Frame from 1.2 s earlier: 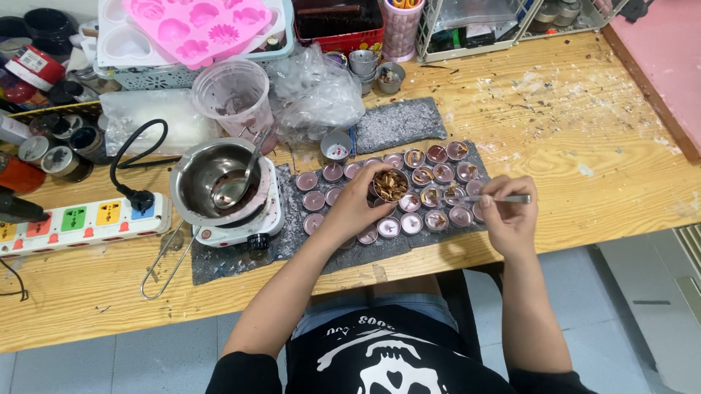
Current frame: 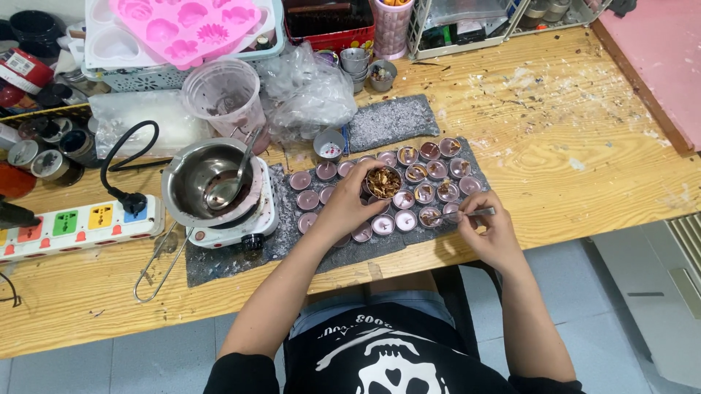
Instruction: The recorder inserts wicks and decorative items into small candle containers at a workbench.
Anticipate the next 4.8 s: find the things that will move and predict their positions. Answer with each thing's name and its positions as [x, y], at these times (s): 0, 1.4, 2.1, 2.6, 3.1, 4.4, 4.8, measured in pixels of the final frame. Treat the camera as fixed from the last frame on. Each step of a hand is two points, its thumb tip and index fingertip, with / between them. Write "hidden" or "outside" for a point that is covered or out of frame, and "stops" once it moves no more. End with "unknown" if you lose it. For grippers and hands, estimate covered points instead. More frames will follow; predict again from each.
small jar of dried brown petals: [381, 183] [389, 190] [389, 191] [370, 171] [372, 172] [383, 182] [383, 182]
metal tweezers: [466, 214] [454, 196] [450, 186] [532, 177] [513, 181] [420, 182] [428, 179]
left hand: [388, 204]/[383, 165] [389, 210]/[391, 170] [391, 211]/[392, 171] [379, 192]/[367, 155] [381, 194]/[369, 157] [388, 203]/[382, 162] [388, 203]/[381, 161]
right hand: [461, 217]/[470, 210] [449, 195]/[465, 191] [445, 186]/[463, 180] [532, 173]/[553, 173] [511, 181]/[527, 177] [416, 186]/[429, 178] [423, 179]/[439, 173]

